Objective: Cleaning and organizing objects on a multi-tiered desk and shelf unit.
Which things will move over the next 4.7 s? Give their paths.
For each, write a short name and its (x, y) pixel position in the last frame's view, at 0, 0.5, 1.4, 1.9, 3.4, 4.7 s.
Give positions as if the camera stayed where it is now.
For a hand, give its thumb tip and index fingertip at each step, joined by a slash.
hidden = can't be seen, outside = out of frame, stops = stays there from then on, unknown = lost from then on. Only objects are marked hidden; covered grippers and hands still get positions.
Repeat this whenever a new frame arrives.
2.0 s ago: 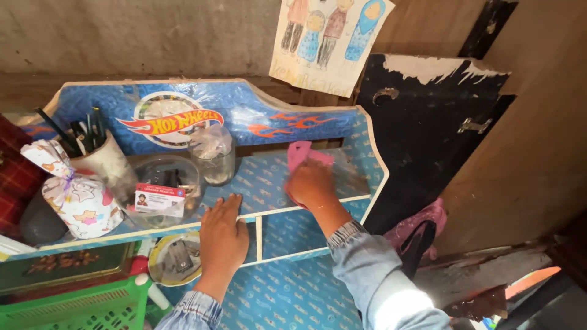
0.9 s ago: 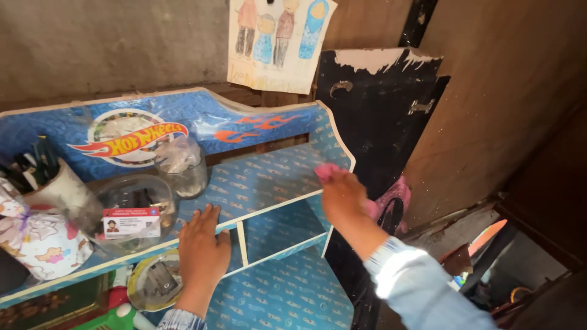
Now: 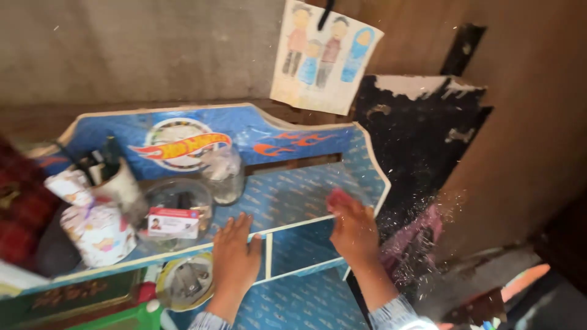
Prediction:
pink cloth: (339, 200) (245, 202) (275, 238) (364, 124) (316, 117) (299, 193)
left hand: (256, 236)/(248, 215) (242, 224)/(233, 205) (235, 238)/(231, 229) (304, 222)/(302, 204) (244, 230)/(254, 218) (217, 291)/(236, 288)
right hand: (338, 218)/(332, 204) (244, 226)/(248, 203) (278, 233)/(269, 217) (386, 124)/(382, 100) (329, 118)/(330, 109) (310, 199)/(317, 196)

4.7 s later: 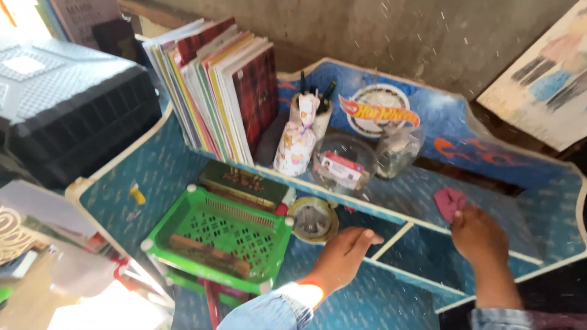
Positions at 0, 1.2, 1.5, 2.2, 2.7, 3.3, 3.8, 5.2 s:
pink cloth: (450, 204) (320, 328) outside outside outside outside outside outside
green two-tier plastic rack: (220, 240) (243, 269) (282, 294) (345, 285) (366, 308) (554, 276) (577, 198) (555, 180)
left hand: (369, 234)/(377, 242) (191, 241)/(191, 238) (238, 264)/(226, 240) (298, 248)/(297, 239) (310, 319)/(313, 298) (449, 265)/(450, 239) (479, 181)/(485, 146) (407, 174)/(403, 156)
right hand: (461, 215)/(469, 216) (303, 295)/(305, 297) (345, 325)/(347, 328) outside outside outside outside outside

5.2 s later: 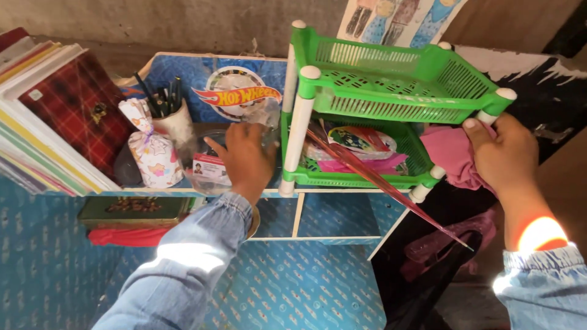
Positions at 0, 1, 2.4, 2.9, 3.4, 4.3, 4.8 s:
pink cloth: (453, 156) (447, 166) (506, 188) (329, 235) (294, 158) (288, 155) (292, 144)
long pink cellophane cone: (376, 181) (376, 181) (376, 181) (376, 181) (382, 179) (426, 47) (394, 90)
glass jar with plastic cover: (264, 126) (253, 115) stops
left hand: (273, 147)/(263, 131) (283, 169)/(271, 150) (282, 184)/(262, 162) (321, 238)/(316, 198) (307, 155)/(282, 146) (299, 142)/(277, 99) (287, 119)/(292, 87)
right hand: (470, 122)/(476, 115) (460, 134)/(470, 127) (507, 158)/(518, 161) (333, 201)/(325, 186) (350, 180)/(351, 161) (425, 56)/(410, 35) (390, 87)/(375, 78)

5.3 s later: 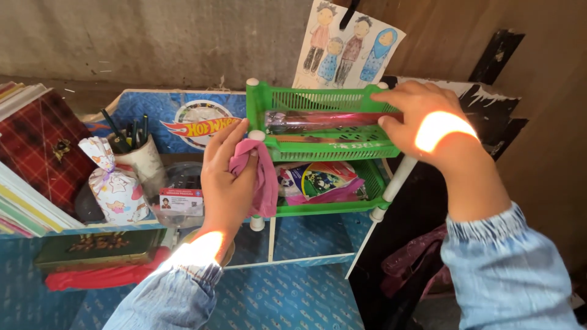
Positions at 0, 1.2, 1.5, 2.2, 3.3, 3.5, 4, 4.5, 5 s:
pink cloth: (258, 175) (256, 180) (255, 179) (256, 180) (258, 176) (260, 175) (255, 178) (249, 184) (246, 240)
long pink cellophane cone: (344, 120) outside (389, 2) (422, 4) (379, 36) (389, 42) (390, 44) (384, 56) (384, 56)
colorful printed packet: (326, 179) (326, 179) (326, 179) (326, 179) (326, 179) (326, 179) (326, 179) (326, 179) (306, 184)
left hand: (254, 153)/(246, 122) (255, 162)/(247, 132) (256, 160)/(248, 131) (255, 160)/(247, 132) (257, 156)/(248, 128) (259, 156)/(250, 128) (259, 160)/(251, 128) (248, 167)/(234, 140) (236, 225)/(238, 224)
right hand: (382, 123)/(372, 98) (375, 27)/(375, 14) (379, 32)/(379, 20) (405, 36)/(409, 27) (370, 87)/(370, 87) (372, 89)/(375, 90) (377, 89)/(384, 99) (430, 121)/(424, 126) (325, 192)/(307, 170)

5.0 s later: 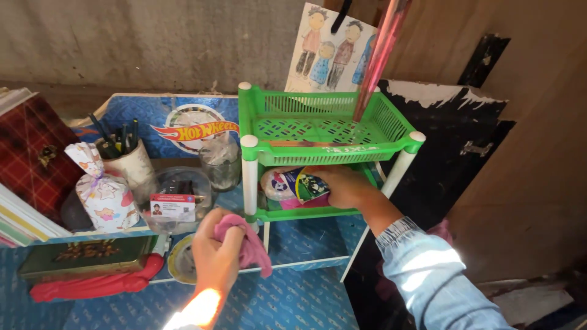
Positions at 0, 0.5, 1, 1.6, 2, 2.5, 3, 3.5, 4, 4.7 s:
pink cloth: (246, 242) (270, 261) (276, 268) (275, 266) (275, 266) (272, 262) (260, 238) (227, 267) (239, 277) (201, 281)
colorful printed packet: (307, 185) (304, 181) (302, 171) (297, 174) (300, 181) (339, 183) stops
left hand: (236, 226)/(239, 225) (275, 222)/(267, 231) (281, 234)/(272, 225) (268, 231)/(271, 224) (269, 229)/(272, 225) (272, 231)/(270, 223) (258, 200)/(244, 183) (227, 227)/(217, 213) (233, 239)/(225, 233) (203, 248)/(196, 232)
right hand: (326, 193)/(307, 171) (326, 182)/(317, 158) (315, 171)/(310, 144) (320, 177)/(309, 152) (315, 199)/(311, 180) (264, 203)/(259, 186) (280, 171)/(280, 152) (255, 163)/(259, 154) (268, 173)/(270, 148) (163, 168)/(176, 148)

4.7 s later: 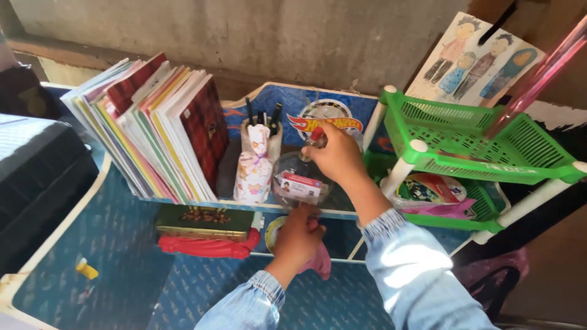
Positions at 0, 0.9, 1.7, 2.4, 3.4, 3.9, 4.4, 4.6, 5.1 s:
pink cloth: (318, 257) (306, 256) (310, 257) (309, 243) (313, 247) (250, 198) (284, 215) (277, 214) (243, 266)
glass jar with plastic cover: (346, 155) (346, 155) (344, 154) (357, 154) (351, 184) (351, 186) (352, 192) (352, 198) (271, 179)
gift in patterned wrapping paper: (253, 171) (253, 171) (253, 171) (253, 171) (253, 171) (257, 168) (275, 168) (275, 168) (218, 204)
small red-capped bottle: (313, 143) (294, 150) stops
left hand: (322, 227)/(316, 212) (308, 231)/(306, 221) (315, 228)/(308, 218) (316, 207)/(308, 204) (317, 217)/(310, 202) (266, 189)/(232, 177) (286, 193)/(254, 173) (287, 192)/(256, 173) (245, 229)/(203, 211)
right hand: (305, 150)/(318, 134) (343, 134)/(341, 123) (347, 167)/(346, 158) (358, 167)/(355, 158) (345, 202)/(346, 189) (343, 201)/(347, 195) (343, 202)/(349, 197) (346, 204)/(352, 200) (271, 195)/(274, 189)

